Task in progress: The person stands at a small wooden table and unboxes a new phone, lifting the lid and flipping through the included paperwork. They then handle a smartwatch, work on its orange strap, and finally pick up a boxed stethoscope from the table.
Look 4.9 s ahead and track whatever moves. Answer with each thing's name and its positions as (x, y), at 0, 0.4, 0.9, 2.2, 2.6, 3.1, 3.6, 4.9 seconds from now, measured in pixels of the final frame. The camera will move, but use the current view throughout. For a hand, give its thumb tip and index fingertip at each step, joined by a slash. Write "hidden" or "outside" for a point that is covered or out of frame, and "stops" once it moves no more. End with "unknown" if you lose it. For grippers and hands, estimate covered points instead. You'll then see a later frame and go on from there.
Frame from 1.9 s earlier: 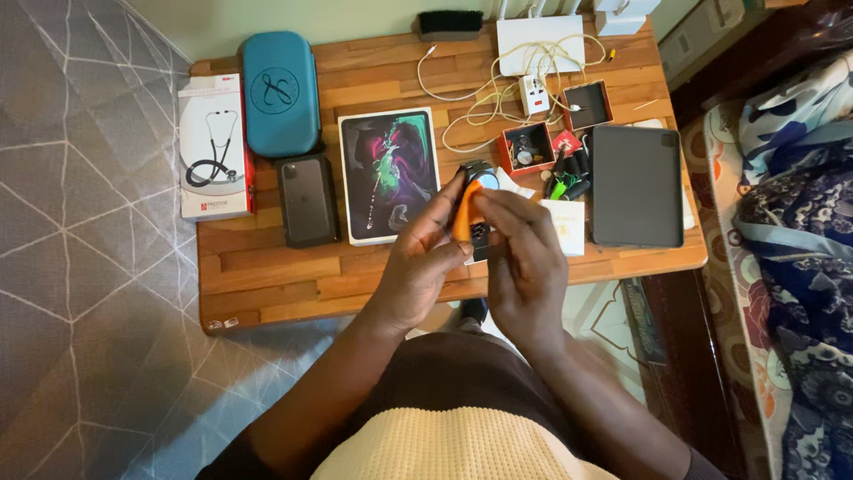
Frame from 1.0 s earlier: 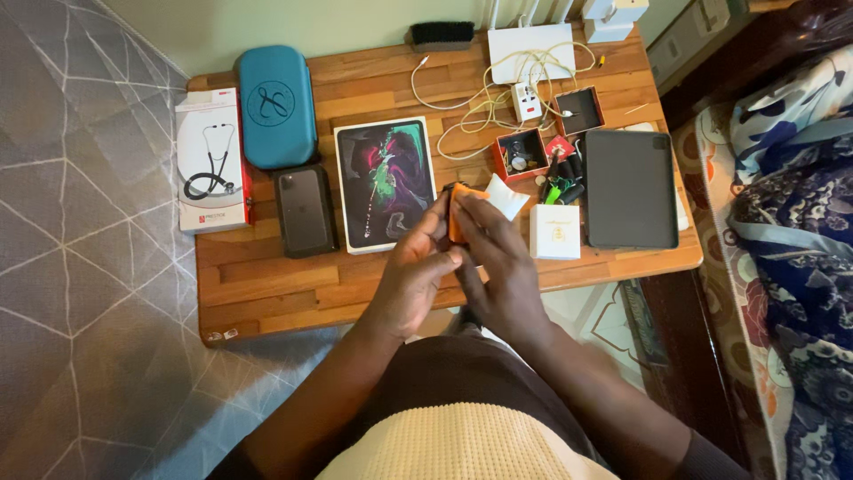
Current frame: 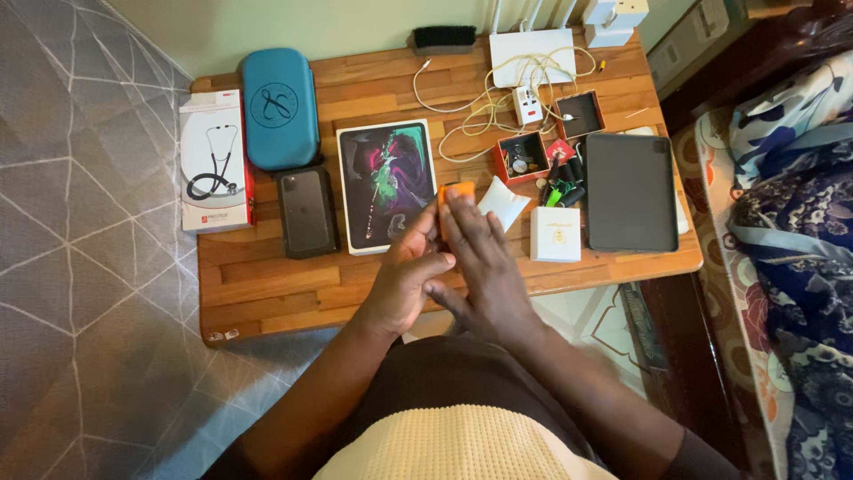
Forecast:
black wristwatch: (447, 201) (450, 202) (450, 191) (457, 212) (450, 214) (459, 213) (454, 207) (463, 222)
orange cleaning cloth: (456, 201) (462, 210) (457, 210) (520, 230) (511, 229) (479, 204) (468, 213) (512, 218)
left hand: (447, 258)/(455, 194) (435, 252)/(446, 189) (435, 251)/(447, 188) (435, 239)/(458, 188) (441, 238)/(459, 191) (445, 240)/(463, 199) (448, 237)/(457, 197) (433, 228)/(467, 208)
right hand: (425, 285)/(448, 204) (433, 278)/(466, 203) (428, 290)/(452, 213) (536, 225)/(530, 213) (533, 223)/(525, 211) (491, 222)/(487, 207) (469, 251)/(466, 221) (530, 214)/(526, 210)

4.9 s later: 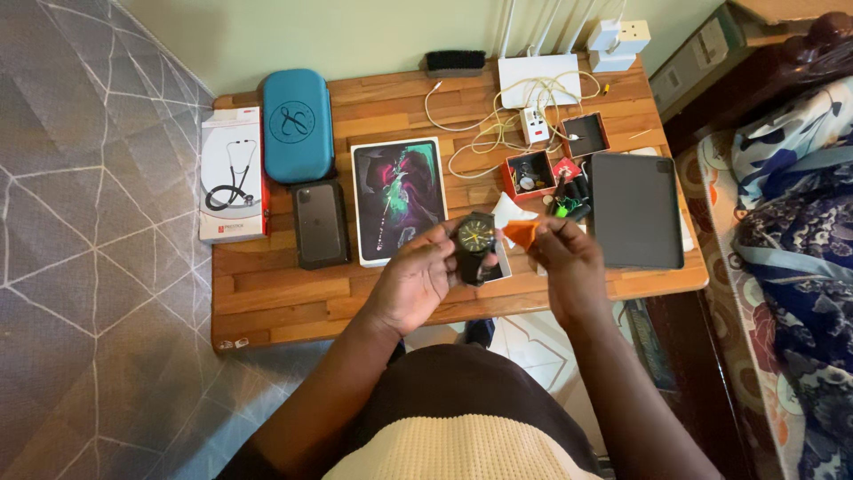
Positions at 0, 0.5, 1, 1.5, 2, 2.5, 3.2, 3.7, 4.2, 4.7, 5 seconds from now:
black wristwatch: (475, 236) (466, 250) (464, 272) (471, 294) (462, 254) (445, 227) (456, 250) (425, 266) (422, 276) (409, 288) (412, 284)
orange cleaning cloth: (520, 233) (500, 267) (515, 258) (495, 250) (472, 242) (450, 240) (473, 257) (511, 288) (474, 275) hidden hidden
left hand: (445, 241)/(478, 222) (434, 227)/(480, 228) (443, 246)/(483, 245) (452, 249)/(501, 248) (425, 220)/(476, 222) (403, 211)/(442, 210) (419, 225)/(464, 232) (382, 232)/(418, 231) (375, 245)/(422, 242) (359, 259)/(404, 251) (365, 255)/(406, 252)
right hand: (538, 230)/(534, 226) (515, 253)/(497, 247) (528, 242)/(521, 237) (520, 243)/(510, 237) (481, 267)/(479, 250) (449, 302)/(451, 251) (466, 291)/(463, 273) (513, 289)/(512, 282) (483, 274)/(476, 266) (471, 277)/(462, 250) (470, 270)/(464, 239)

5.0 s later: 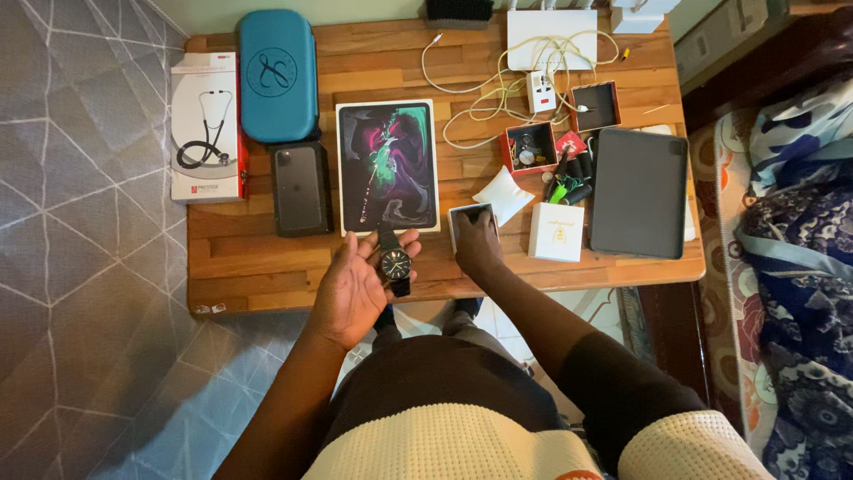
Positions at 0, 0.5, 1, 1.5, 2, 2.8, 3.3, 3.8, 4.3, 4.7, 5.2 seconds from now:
black wristwatch: (395, 264) (393, 268) (395, 272) (390, 266) (421, 259) (399, 272) (398, 275) (382, 279) (405, 260) (422, 247) (414, 251)
dark printed card: hidden hidden hidden (455, 237) (465, 250) (508, 232) (502, 228) stops
left hand: (344, 231)/(391, 228) (346, 236)/(396, 229) (349, 242)/(397, 235) (346, 237)/(390, 228) (418, 236)/(431, 227) (401, 255)/(406, 243) (399, 257)/(406, 244) (382, 264)/(386, 253) (412, 244)/(411, 232) (436, 235)/(428, 212) (427, 238)/(419, 217)
right hand: (462, 244)/(458, 211) (461, 235)/(461, 209) (474, 243)/(471, 217) (490, 227)/(494, 222) (505, 233)/(509, 220) (535, 211)/(542, 204) (471, 240)/(472, 221) (470, 231)/(469, 217) (478, 236)/(463, 230) (473, 248)/(459, 232) (477, 232)/(462, 235)

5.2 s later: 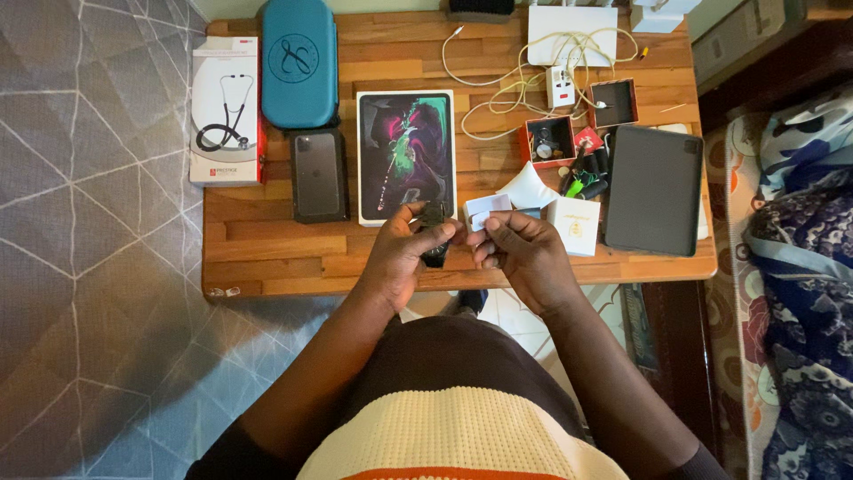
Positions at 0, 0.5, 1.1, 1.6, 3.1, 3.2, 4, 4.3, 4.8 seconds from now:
black wristwatch: (433, 240) (430, 242) (415, 256) (420, 257) (406, 265) (405, 266) (410, 262) (409, 260) (435, 247)
dark printed card: (530, 213) (530, 213) (529, 224) (529, 230) (493, 223) (491, 222) (492, 214) (495, 218) (501, 226)
white watch box base: (486, 215) (486, 215) (486, 215) (486, 215) (486, 215) (486, 215) (497, 223) (493, 226) (496, 230)
left hand: (447, 226)/(437, 207) (433, 218)/(435, 213) (417, 234)/(420, 228) (421, 237)/(426, 229) (405, 247)/(406, 241) (404, 247)/(406, 241) (411, 243)/(417, 234) (410, 240)/(415, 233) (424, 236)/(437, 214)
right hand: (497, 222)/(482, 225) (497, 224)/(488, 226) (502, 205)/(507, 199) (535, 234)/(544, 217) (503, 211)/(496, 201) (503, 212)/(501, 195) (480, 234)/(488, 207) (489, 227)/(491, 211) (547, 239)/(598, 199)

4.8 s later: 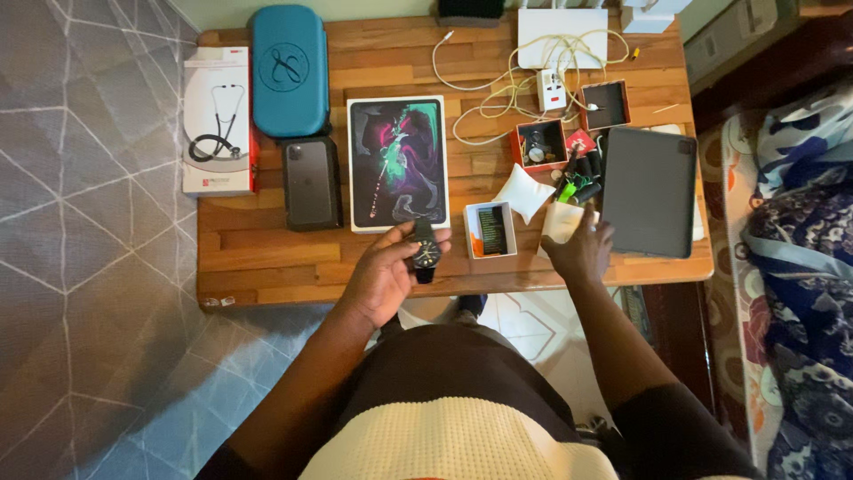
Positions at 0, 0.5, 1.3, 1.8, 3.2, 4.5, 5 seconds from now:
black wristwatch: (425, 253) (441, 237) (437, 220) (417, 224) (390, 235) (403, 235) (494, 173)
left hand: (413, 242)/(427, 220) (428, 255)/(439, 203) (434, 236)/(435, 184) (416, 240)/(416, 188) (395, 252)/(399, 199) (407, 252)/(409, 198) (494, 187)/(498, 137)
right hand: (542, 242)/(592, 201) (555, 222)/(603, 212) (467, 220)/(463, 217) (443, 220)/(442, 224) (420, 233)/(418, 236) (434, 235)/(434, 232) (522, 267)/(520, 261)

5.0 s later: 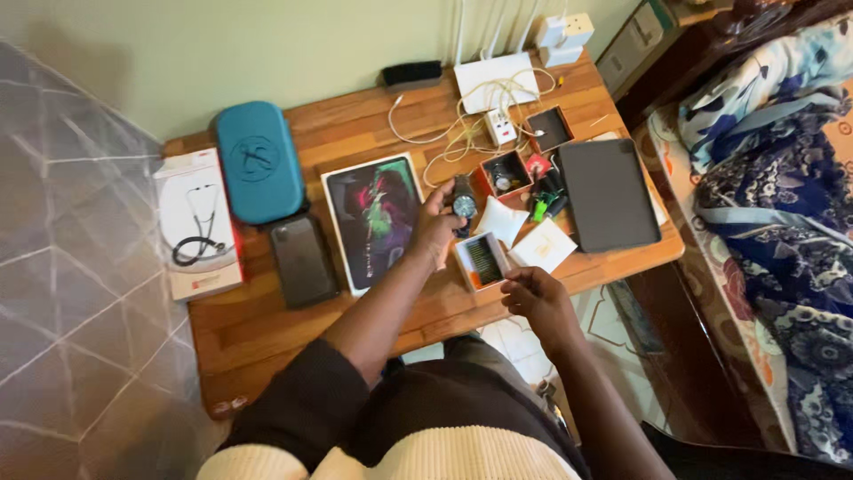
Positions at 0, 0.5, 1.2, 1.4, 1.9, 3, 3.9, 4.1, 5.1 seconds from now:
black wristwatch: (464, 207) (455, 214) (439, 209) stops
white box lid with gold logo: (544, 248) (544, 248) (544, 248) (544, 248) (544, 248) (544, 248) (544, 248) (544, 248) (566, 241)
red gift box lid with bow: (548, 129) (548, 129) (545, 128) (536, 133) (542, 161) (493, 184) (567, 108) stops
red gift box base with trinkets: (504, 175) (504, 175) (504, 175) (504, 175) (504, 178) (495, 195) (568, 125) stops
small white watch pillow: (501, 220) (501, 220) (501, 220) (501, 220) (501, 220) (501, 220) (491, 238) (487, 232) (542, 148)
left hand: (466, 218)/(458, 174) (458, 226)/(444, 190) (445, 230)/(422, 200) (466, 217)/(450, 177) (490, 222)/(472, 175) (474, 183)/(463, 175) (480, 254)/(475, 235) (476, 244)/(468, 228) (535, 149)/(513, 140)
right hand: (513, 285)/(509, 279) (521, 223)/(521, 203) (522, 172)/(527, 162) (518, 175)/(525, 170) (558, 172)/(559, 177) (503, 193)/(507, 191) (551, 167)/(556, 161) (546, 267)/(520, 233) (552, 287)/(577, 240)

